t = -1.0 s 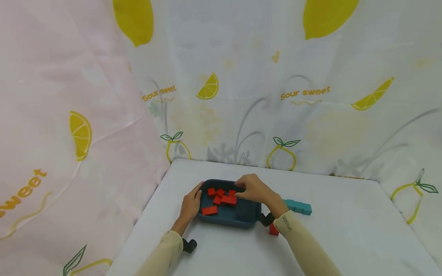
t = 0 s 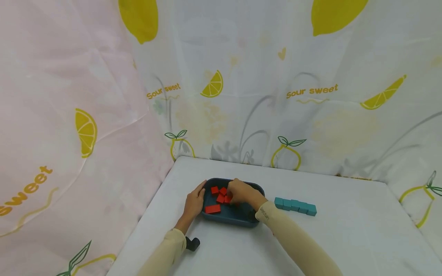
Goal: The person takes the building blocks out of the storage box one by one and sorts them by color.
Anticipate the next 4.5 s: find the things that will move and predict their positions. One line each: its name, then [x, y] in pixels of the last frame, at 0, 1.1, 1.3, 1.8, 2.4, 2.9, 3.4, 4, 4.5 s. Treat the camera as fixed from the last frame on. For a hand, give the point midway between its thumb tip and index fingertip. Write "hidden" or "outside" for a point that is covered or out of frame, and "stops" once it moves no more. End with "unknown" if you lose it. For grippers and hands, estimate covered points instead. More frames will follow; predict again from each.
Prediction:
thick red rectangular block: [229, 199] [237, 193] [248, 192] [273, 199] [292, 217] [292, 225] [290, 228] stops
right hand: [226, 202] [236, 197] [246, 196] [269, 202] [287, 220] [286, 227] [283, 230] [283, 229] [261, 202]

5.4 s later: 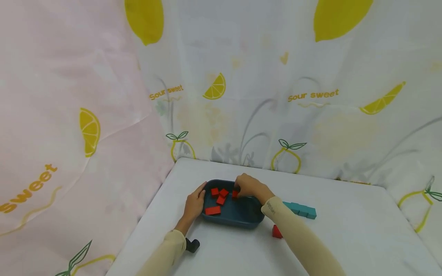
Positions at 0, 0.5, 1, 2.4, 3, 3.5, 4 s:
red cube: [235, 194] [235, 196] [235, 196] [297, 206] [309, 230] [306, 233] [305, 235]
right hand: [233, 194] [231, 197] [231, 196] [291, 208] [302, 232] [299, 235] [297, 231]

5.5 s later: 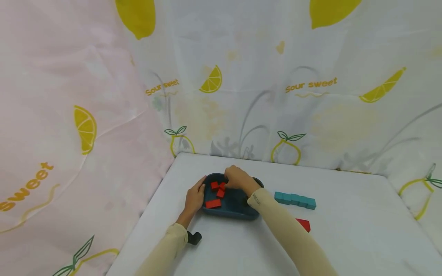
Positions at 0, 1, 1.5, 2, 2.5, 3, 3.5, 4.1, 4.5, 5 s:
red cube: [223, 186] [223, 184] [235, 178] [266, 179] [301, 196] [316, 219] [315, 228] stops
right hand: [222, 184] [222, 186] [234, 181] [262, 182] [296, 200] [312, 223] [310, 231] [309, 230] [291, 202] [237, 186]

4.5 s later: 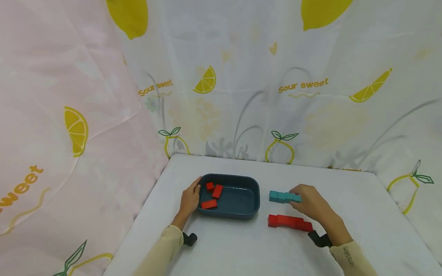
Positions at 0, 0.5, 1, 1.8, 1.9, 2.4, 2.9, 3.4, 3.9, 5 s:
flat red rectangular block: [218, 191] [218, 191] [218, 191] [215, 193] [215, 193] [217, 192] [237, 187] [285, 190] [316, 209] [318, 230]
right hand: [286, 201] [233, 186] [218, 194] [211, 195] [211, 195] [214, 194] [232, 190] [278, 193] [309, 213] [309, 234]

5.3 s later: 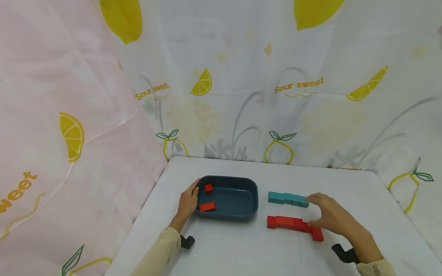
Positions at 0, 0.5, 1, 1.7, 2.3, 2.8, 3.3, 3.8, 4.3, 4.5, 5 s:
red cube: [208, 188] [208, 188] [208, 188] [206, 189] [208, 190] [223, 186] [265, 197] [270, 230] [269, 238] stops
right hand: [301, 215] [237, 189] [207, 189] [203, 193] [205, 193] [218, 189] [258, 199] [263, 233] [262, 242] stops

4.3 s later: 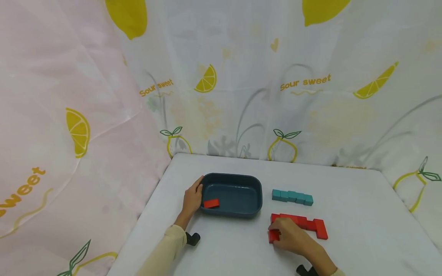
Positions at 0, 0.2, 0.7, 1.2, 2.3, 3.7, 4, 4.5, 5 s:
flat red rectangular block: [211, 203] [211, 203] [211, 203] [211, 203] [209, 204] [263, 198] [278, 205] [290, 225] hidden
right hand: [267, 240] [268, 242] [268, 241] [242, 207] [208, 206] [261, 201] [276, 209] [288, 228] unknown

